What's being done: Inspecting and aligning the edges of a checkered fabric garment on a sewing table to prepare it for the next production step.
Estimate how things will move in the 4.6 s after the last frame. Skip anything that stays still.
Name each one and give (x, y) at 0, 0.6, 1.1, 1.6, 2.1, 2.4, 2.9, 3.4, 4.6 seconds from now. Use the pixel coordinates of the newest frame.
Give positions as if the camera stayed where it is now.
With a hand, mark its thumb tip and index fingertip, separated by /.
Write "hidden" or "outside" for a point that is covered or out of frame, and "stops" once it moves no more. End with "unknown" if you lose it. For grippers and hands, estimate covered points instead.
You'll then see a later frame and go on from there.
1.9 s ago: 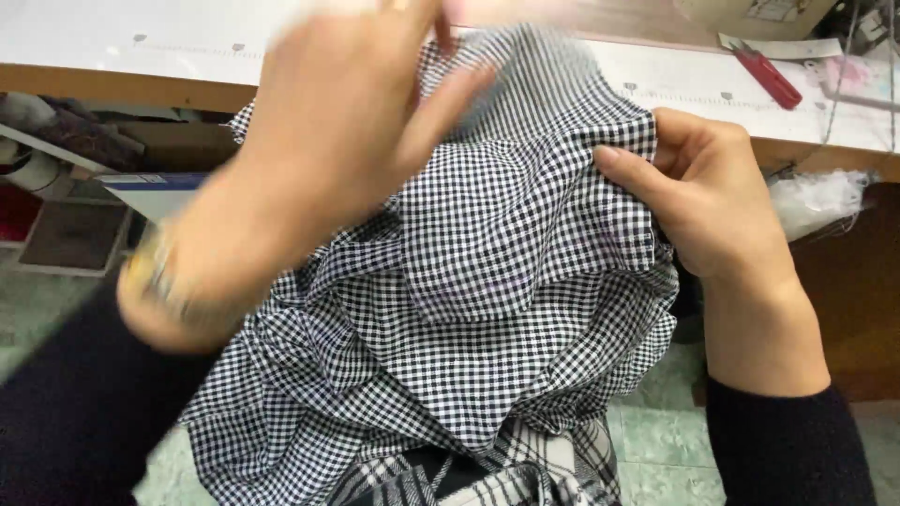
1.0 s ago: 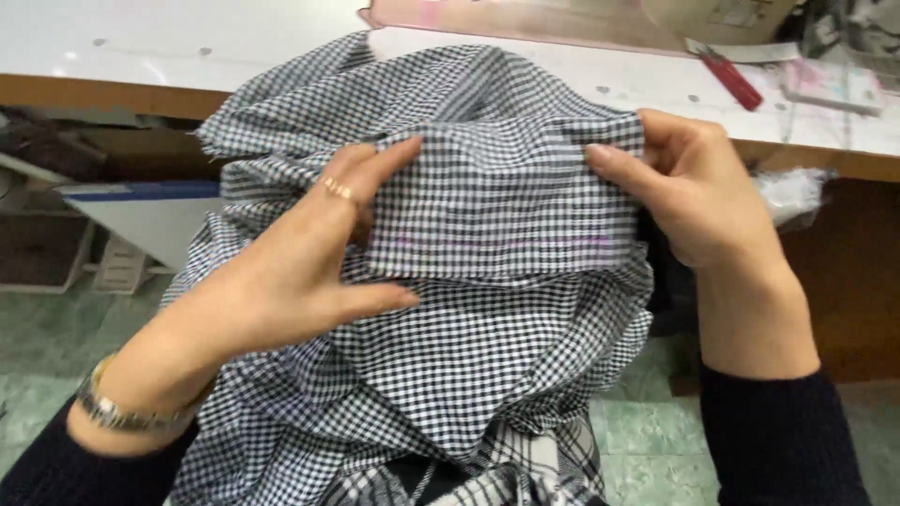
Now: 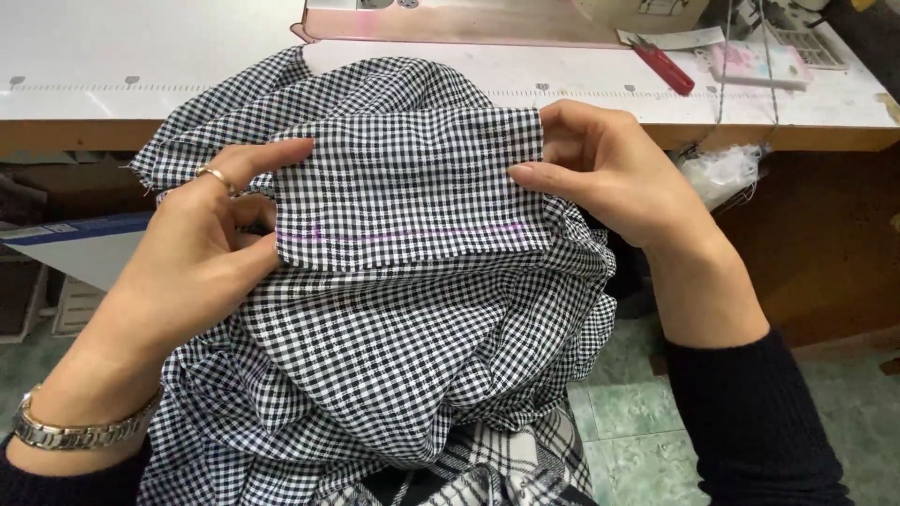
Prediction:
black-and-white checkered garment: (387, 274) (394, 274) (396, 272) (364, 280) (407, 261) (416, 259) (427, 256) (443, 261) (482, 308)
left hand: (299, 237)/(315, 149) (314, 243)/(315, 240) (318, 246)/(319, 252) (362, 188)/(362, 179) (440, 155)/(381, 42) (350, 313)/(326, 250) (604, 478)/(563, 448) (667, 417)/(643, 409) unknown
right hand: (514, 173)/(515, 149) (559, 182)/(569, 137) (558, 215)/(535, 186) (427, 275)/(417, 165) (435, 93)/(451, 118) (518, 77)/(509, 92) (561, 42)/(541, 59) (584, 126)/(568, 142) (741, 232)/(710, 220)

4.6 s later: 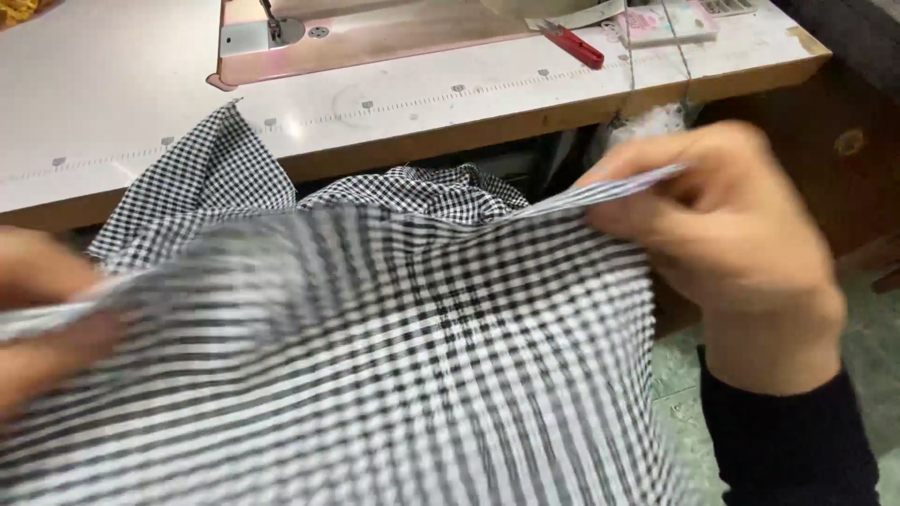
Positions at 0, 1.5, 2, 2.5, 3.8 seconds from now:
black-and-white checkered garment: (373, 323) (355, 320) (417, 279) (386, 311) (360, 298)
right hand: (593, 202)/(571, 195) (573, 364)/(556, 351) (662, 282)/(701, 250) (695, 287)/(668, 257) (693, 316)/(695, 242)

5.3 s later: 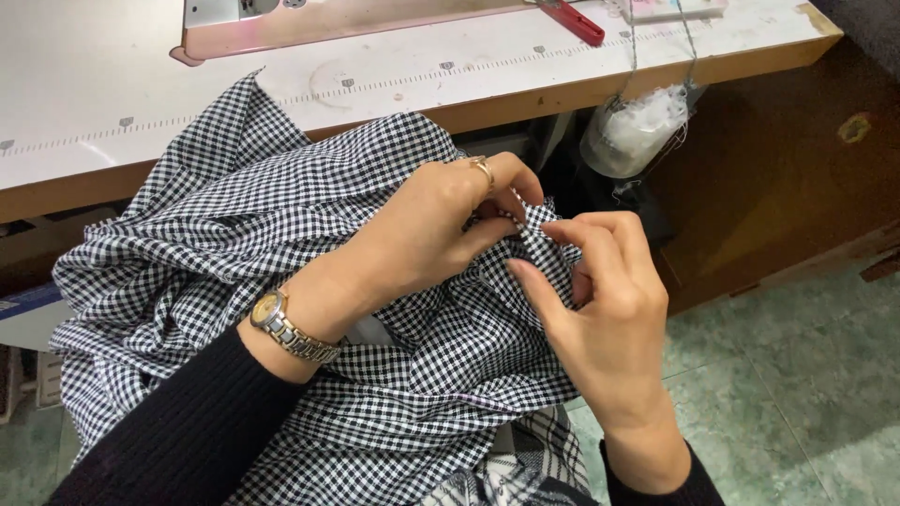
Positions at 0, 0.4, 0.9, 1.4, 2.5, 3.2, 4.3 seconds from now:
black-and-white checkered garment: (323, 302) (324, 305) (314, 299) (313, 301) (302, 301) (308, 298) (323, 283)
left hand: (514, 226)/(532, 204) (484, 205)/(497, 184) (470, 268)/(469, 261) (477, 266)/(470, 259) (470, 283)/(496, 228) (463, 277)/(494, 240) (495, 255)/(503, 233)
right hand: (519, 259)/(545, 233) (543, 245)/(535, 247) (520, 264)/(512, 252) (522, 273)/(514, 265) (506, 269)/(500, 265) (491, 294)/(501, 255) (569, 289)/(582, 276)

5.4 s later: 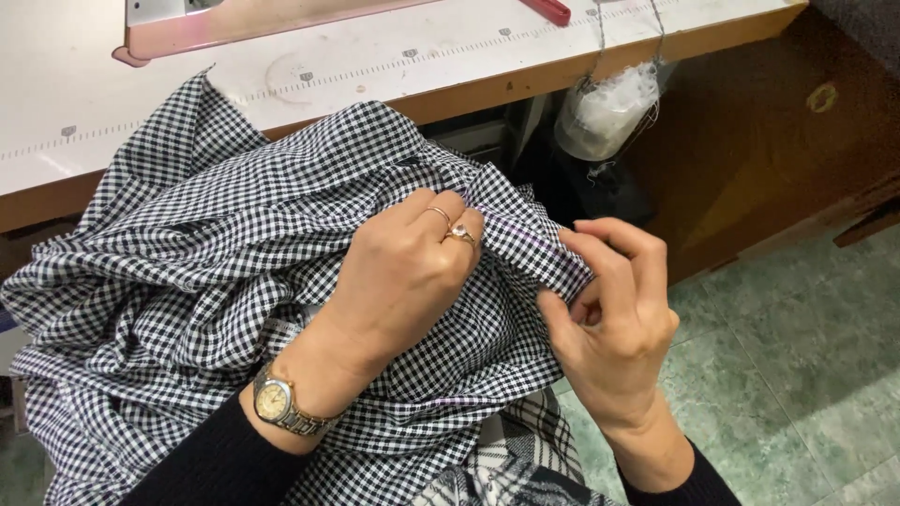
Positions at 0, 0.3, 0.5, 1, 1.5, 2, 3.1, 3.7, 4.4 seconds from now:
left hand: (462, 205)/(453, 260) (453, 212)/(451, 263) (455, 220)/(455, 257) (459, 232)/(455, 264) (462, 231)/(457, 260) (461, 228)/(458, 256) (462, 237)/(453, 262) (470, 237)/(468, 254) (402, 203)/(394, 210)
right hand: (561, 276)/(563, 238) (552, 278)/(522, 248) (504, 290)/(516, 234) (493, 244)/(485, 218) (503, 244)/(492, 215) (496, 246)/(500, 222) (543, 226)/(544, 236) (497, 264)/(489, 217) (500, 239)/(483, 226)

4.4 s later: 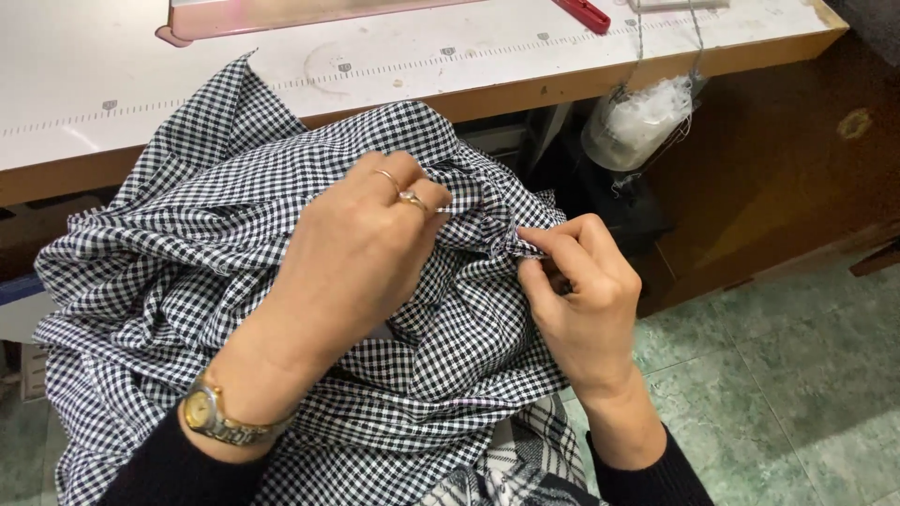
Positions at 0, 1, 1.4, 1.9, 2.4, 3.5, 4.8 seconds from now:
black-and-white checkered garment: (316, 288) (267, 351) (199, 368) (161, 370) (101, 349) (176, 362) (192, 370)
left hand: (443, 203)/(434, 210) (214, 286)/(160, 261) (229, 330)/(235, 319) (320, 264)/(284, 242) (208, 284)/(237, 282) (344, 286)/(335, 282) (310, 281)/(305, 275)
right hand: (534, 246)/(520, 232) (364, 272)/(362, 276) (362, 235)/(350, 240) (356, 223)/(340, 205) (346, 234)/(335, 221) (377, 249)/(363, 235) (372, 290)/(362, 278)

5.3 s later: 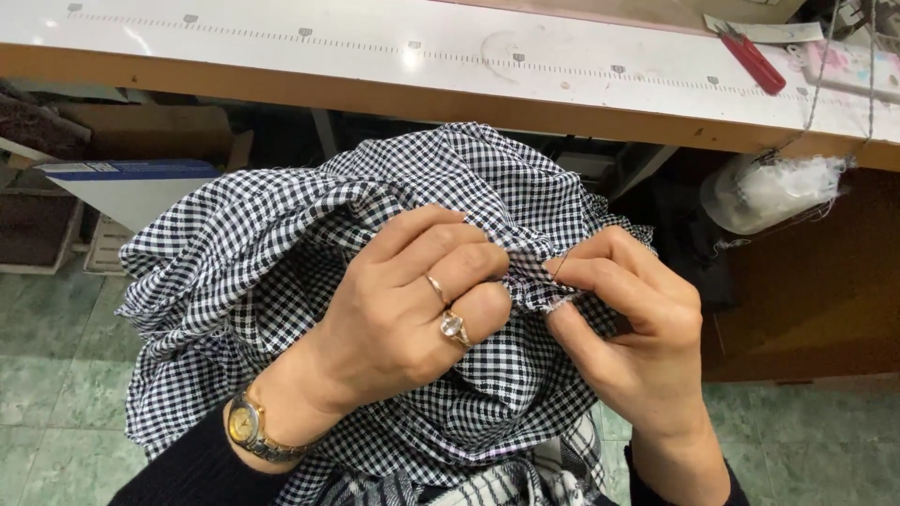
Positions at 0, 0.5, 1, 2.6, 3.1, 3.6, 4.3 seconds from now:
black-and-white checkered garment: (377, 302) (374, 297) (375, 297) (405, 302) (396, 307) stops
left hand: (503, 270)/(491, 298) (487, 270)/(490, 299) (501, 284)/(492, 310) (501, 237)/(503, 237) (472, 272)/(500, 237) (472, 252)/(504, 248) (485, 263)/(509, 251)
right hand: (551, 287)/(550, 275) (544, 292)/(543, 278) (550, 307)/(546, 294) (797, 414)/(825, 414) (565, 274)/(553, 286) (562, 271)/(556, 286) (573, 264)/(574, 290)

